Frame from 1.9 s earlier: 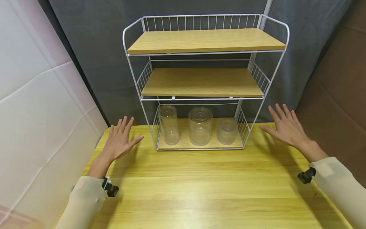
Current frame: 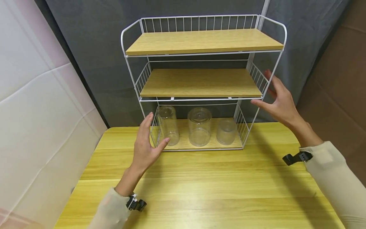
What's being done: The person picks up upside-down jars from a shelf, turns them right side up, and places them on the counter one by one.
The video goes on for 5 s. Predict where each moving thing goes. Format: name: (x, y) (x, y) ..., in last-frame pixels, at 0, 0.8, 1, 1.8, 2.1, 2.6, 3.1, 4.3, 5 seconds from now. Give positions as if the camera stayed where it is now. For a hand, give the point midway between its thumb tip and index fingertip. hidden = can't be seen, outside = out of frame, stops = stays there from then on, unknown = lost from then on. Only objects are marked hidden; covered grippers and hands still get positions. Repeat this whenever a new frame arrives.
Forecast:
tall narrow clear jar: (168, 125) (168, 125) (168, 125) (169, 126) (169, 126) (171, 128) (175, 131) (198, 130) (207, 130)
left hand: (153, 126) (158, 117) (158, 117) (159, 114) (160, 114) (160, 117) (162, 120) (166, 120) (171, 125)
right hand: (250, 87) (246, 87) (246, 87) (246, 87) (246, 87) (247, 89) (255, 98) (212, 136) (224, 130)

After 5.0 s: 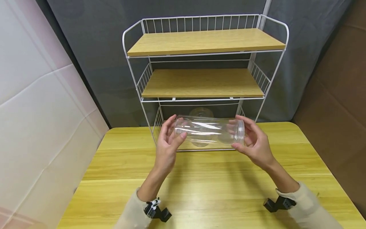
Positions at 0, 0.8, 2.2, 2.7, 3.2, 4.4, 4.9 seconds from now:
tall narrow clear jar: (209, 130) (237, 133) (266, 145) (272, 146) stops
left hand: (173, 125) (141, 111) (142, 89) (143, 89) stops
right hand: (226, 131) (238, 125) (260, 134) (264, 136) (264, 135) (217, 125) (203, 119)

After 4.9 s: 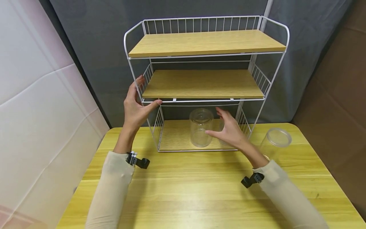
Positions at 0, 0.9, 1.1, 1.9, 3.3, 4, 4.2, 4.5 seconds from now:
large wide clear jar: (201, 127) (201, 127) (201, 127) (203, 133) (206, 129) (199, 133) (193, 134) (184, 135)
left hand: (145, 91) (146, 91) (145, 91) (144, 91) (181, 137) (173, 135) (169, 134) (163, 134)
right hand: (203, 120) (193, 118) (193, 118) (200, 124) (217, 120) (217, 125) (223, 121) (244, 110)

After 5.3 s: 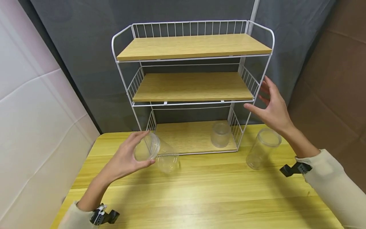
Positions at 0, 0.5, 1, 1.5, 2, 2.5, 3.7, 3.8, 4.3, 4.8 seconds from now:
large wide clear jar: (157, 151) (143, 161) (135, 164) stops
left hand: (146, 145) (136, 152) (130, 155) (133, 150) (169, 154) (190, 140) (210, 128) (210, 128) (214, 131) (211, 130)
right hand: (245, 92) (239, 90) stops

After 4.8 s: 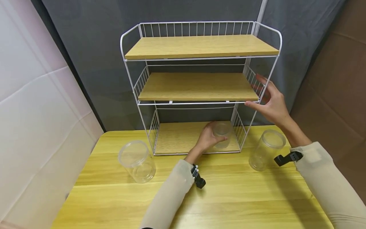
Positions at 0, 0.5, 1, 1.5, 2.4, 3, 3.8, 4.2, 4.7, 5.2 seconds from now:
small short clear jar: (221, 135) (217, 135) (214, 133) (215, 131) (218, 132) (214, 142) (206, 158) (205, 160) stops
left hand: (215, 130) (210, 130) (203, 127) (200, 126) (199, 128) (197, 145) (192, 158) (191, 160) (190, 161) (182, 151)
right hand: (242, 90) (243, 91) (250, 101) (234, 129) (222, 134) (209, 139) (198, 156) (196, 158) (195, 159) (205, 155)

